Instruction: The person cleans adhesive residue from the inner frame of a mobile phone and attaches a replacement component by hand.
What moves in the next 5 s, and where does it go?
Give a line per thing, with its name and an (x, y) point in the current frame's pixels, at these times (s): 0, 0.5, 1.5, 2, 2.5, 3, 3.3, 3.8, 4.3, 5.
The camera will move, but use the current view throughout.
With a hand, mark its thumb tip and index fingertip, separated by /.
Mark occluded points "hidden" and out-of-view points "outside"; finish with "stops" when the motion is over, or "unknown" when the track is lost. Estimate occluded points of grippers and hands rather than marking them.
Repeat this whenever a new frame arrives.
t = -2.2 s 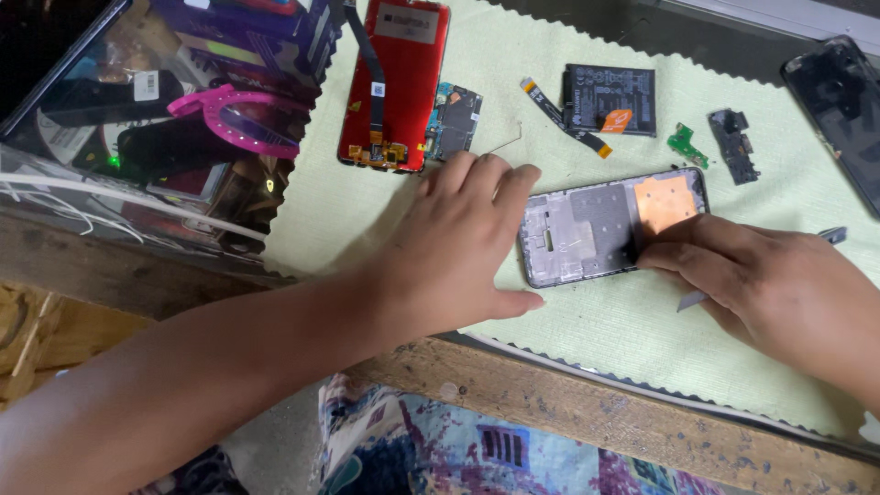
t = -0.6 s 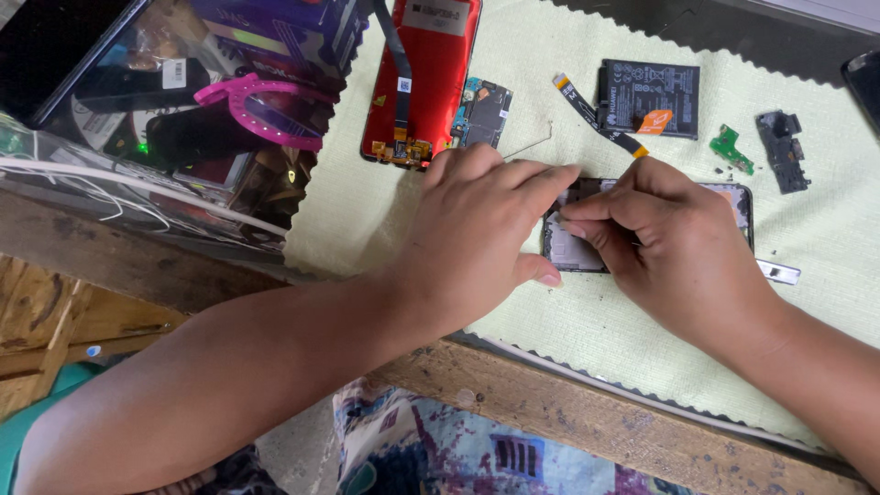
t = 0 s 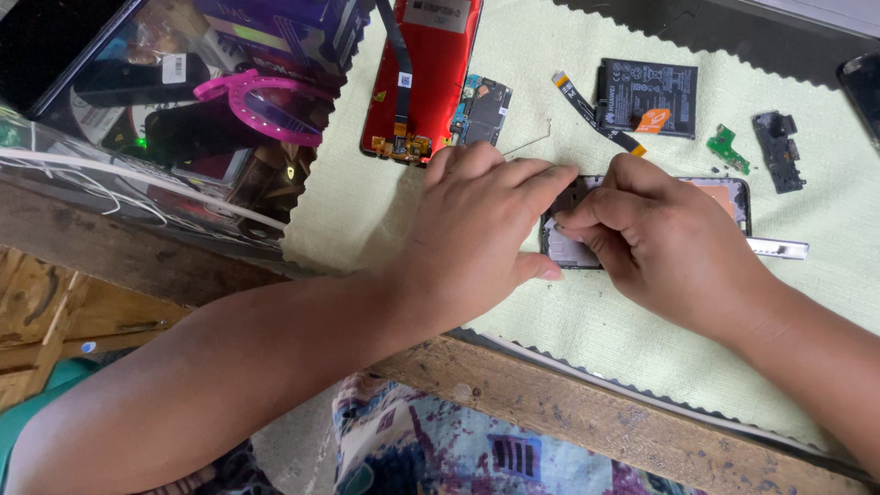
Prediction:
silver utility knife: (770, 247) (782, 254) (761, 238) (761, 211) (769, 246) (768, 255) (766, 249) (763, 238) (760, 239) (766, 257)
left hand: (554, 280)/(567, 169) (554, 282)/(564, 169) (555, 280)/(565, 167) (551, 283)/(567, 171) (554, 284)/(568, 168) (554, 284)/(569, 168) (554, 283)/(569, 167) (552, 284)/(566, 169) (554, 284)/(568, 169) (553, 204)/(567, 170)

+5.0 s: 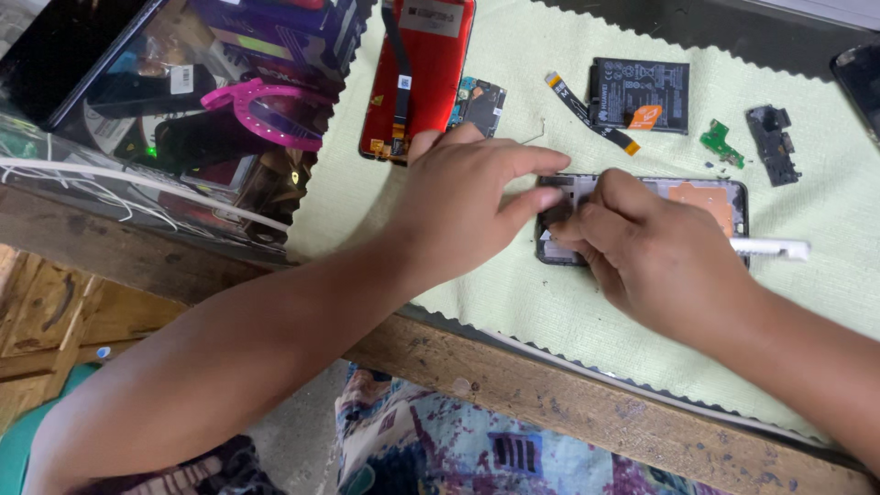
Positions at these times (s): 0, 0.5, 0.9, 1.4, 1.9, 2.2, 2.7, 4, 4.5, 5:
silver utility knife: (760, 247) (760, 233) (757, 238) (756, 229) (756, 230) (753, 218) (754, 226) (752, 215) (754, 218) (754, 196)
right hand: (573, 245)/(575, 233) (583, 248)/(576, 240) (573, 249)/(575, 238) (572, 256)/(568, 243) (576, 252)/(569, 239) (580, 267)/(566, 255) (572, 256)/(564, 240) (574, 268)/(566, 249) (577, 257)/(567, 243) (575, 273)/(565, 260)

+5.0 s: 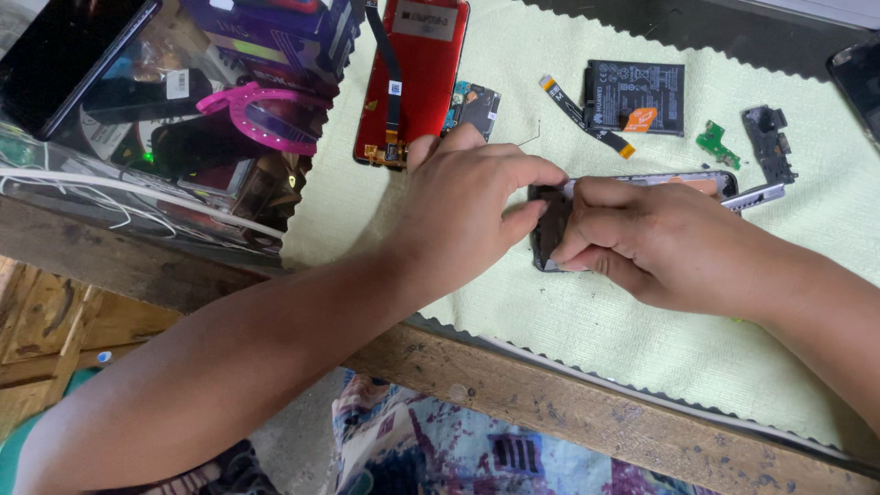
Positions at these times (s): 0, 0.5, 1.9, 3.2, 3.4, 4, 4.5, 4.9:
silver utility knife: (748, 199) (740, 193) (736, 169) (762, 228) (760, 231) (756, 225) (754, 232) (755, 236)
left hand: (541, 211)/(557, 182) (541, 225)/(558, 177) (543, 236)/(564, 178) (544, 298)/(557, 146) (547, 291)/(562, 151) (548, 282)/(556, 162) (547, 285)/(550, 167) (549, 285)/(552, 168)
right hand: (572, 276)/(562, 263) (575, 273)/(556, 258) (593, 260)/(555, 251) (588, 224)/(561, 209) (577, 218)/(562, 204) (580, 222)/(555, 207) (577, 226)/(556, 208) (573, 234)/(554, 222)

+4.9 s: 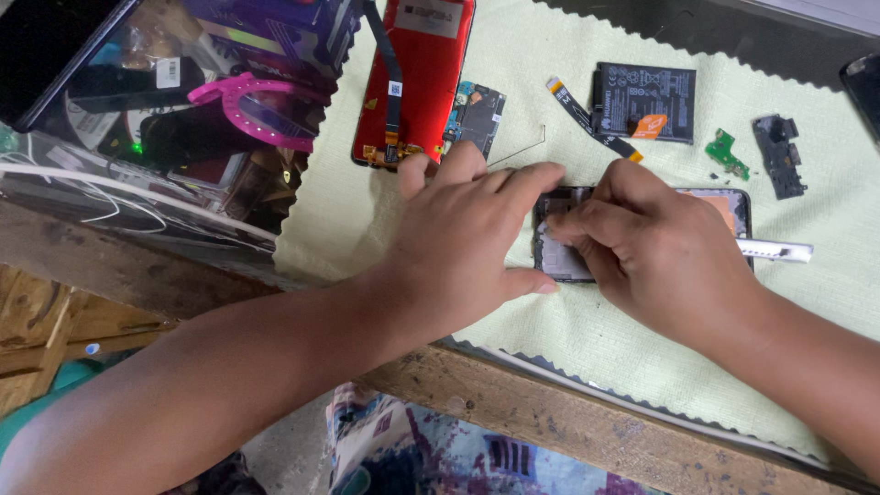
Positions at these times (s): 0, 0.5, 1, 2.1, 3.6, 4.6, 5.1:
silver utility knife: (767, 250) (771, 250) (777, 252) (766, 237) (775, 261) (761, 262) (774, 273)
right hand: (577, 241)/(557, 229) (580, 258)/(557, 244) (578, 269)/(557, 254) (587, 268)/(558, 254) (586, 286)/(562, 271) (583, 280)/(562, 262) (589, 263)/(565, 247)

